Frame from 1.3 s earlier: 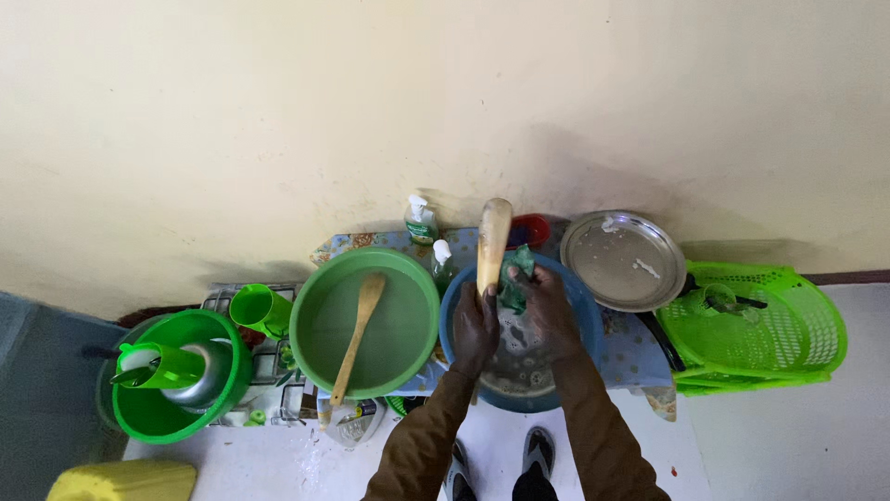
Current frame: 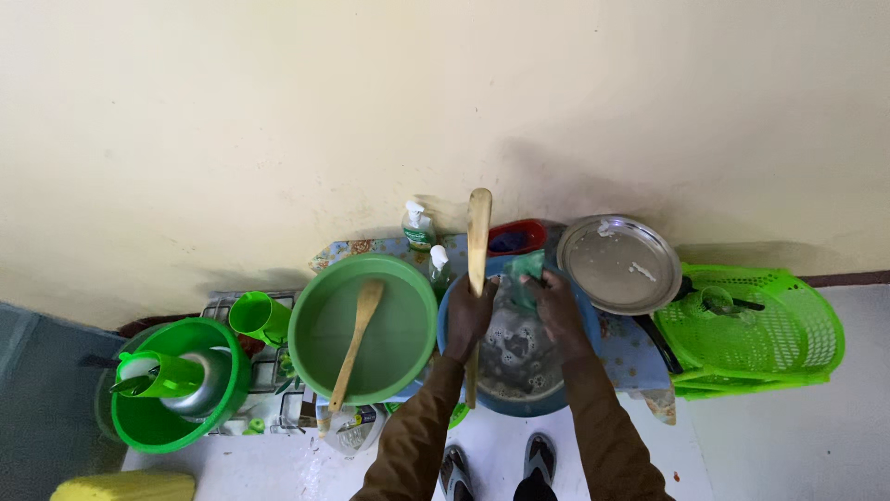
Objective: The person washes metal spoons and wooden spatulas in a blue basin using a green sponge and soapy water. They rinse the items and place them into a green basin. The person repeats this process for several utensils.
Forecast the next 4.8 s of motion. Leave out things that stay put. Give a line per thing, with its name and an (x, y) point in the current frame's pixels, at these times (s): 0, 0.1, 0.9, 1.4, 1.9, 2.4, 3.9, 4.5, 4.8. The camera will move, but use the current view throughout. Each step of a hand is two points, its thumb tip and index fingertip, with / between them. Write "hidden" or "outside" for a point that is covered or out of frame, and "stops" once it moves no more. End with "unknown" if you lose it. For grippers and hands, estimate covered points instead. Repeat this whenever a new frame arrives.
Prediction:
long wooden spatula: (476, 295) (477, 295) (493, 329) (496, 331) (502, 337) (500, 336) (487, 335) (495, 343) (486, 337)
green sponge: (526, 277) (523, 268) (514, 248) (519, 248) (522, 228) (513, 268) (497, 277) (522, 233) (512, 260)
left hand: (493, 277)/(487, 291) (493, 278)/(485, 289) (506, 308)/(490, 294) (514, 317)/(497, 298) (517, 327)/(506, 308) (513, 313)/(503, 307) (500, 301)/(508, 318) (510, 339)/(505, 328) (484, 316)/(499, 320)
right hand: (518, 271)/(520, 273) (520, 270)/(519, 263) (514, 241)/(508, 263) (513, 251)/(519, 277) (528, 228)/(531, 248) (509, 259)/(518, 251) (487, 296)/(484, 269) (503, 248)/(515, 223) (499, 262)/(502, 251)

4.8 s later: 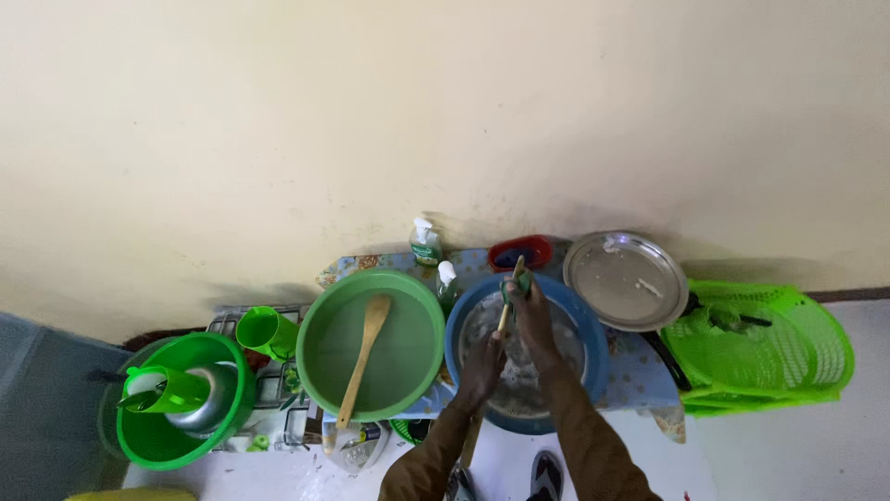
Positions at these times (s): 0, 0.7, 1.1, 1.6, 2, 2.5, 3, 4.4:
long wooden spatula: (492, 360) (502, 375) (499, 375) (514, 335) (512, 331) (474, 299) (486, 297) (484, 282)
green sponge: (519, 284) (517, 265) (512, 275) (505, 303) (493, 295) (508, 347) (513, 326) (506, 315)
left hand: (491, 339)/(505, 343) (523, 345)/(506, 332) (499, 338)/(509, 349) (502, 309)/(509, 324) (483, 221)/(497, 236) (423, 217)/(439, 228) (441, 203)/(454, 214) (456, 191)/(456, 194)
right hand: (506, 285)/(509, 275) (498, 272)/(499, 260) (513, 256)/(493, 265) (496, 292)/(494, 288) (481, 275)/(477, 272) (502, 356)/(510, 336) (482, 310)/(483, 311) (482, 302)/(481, 313)

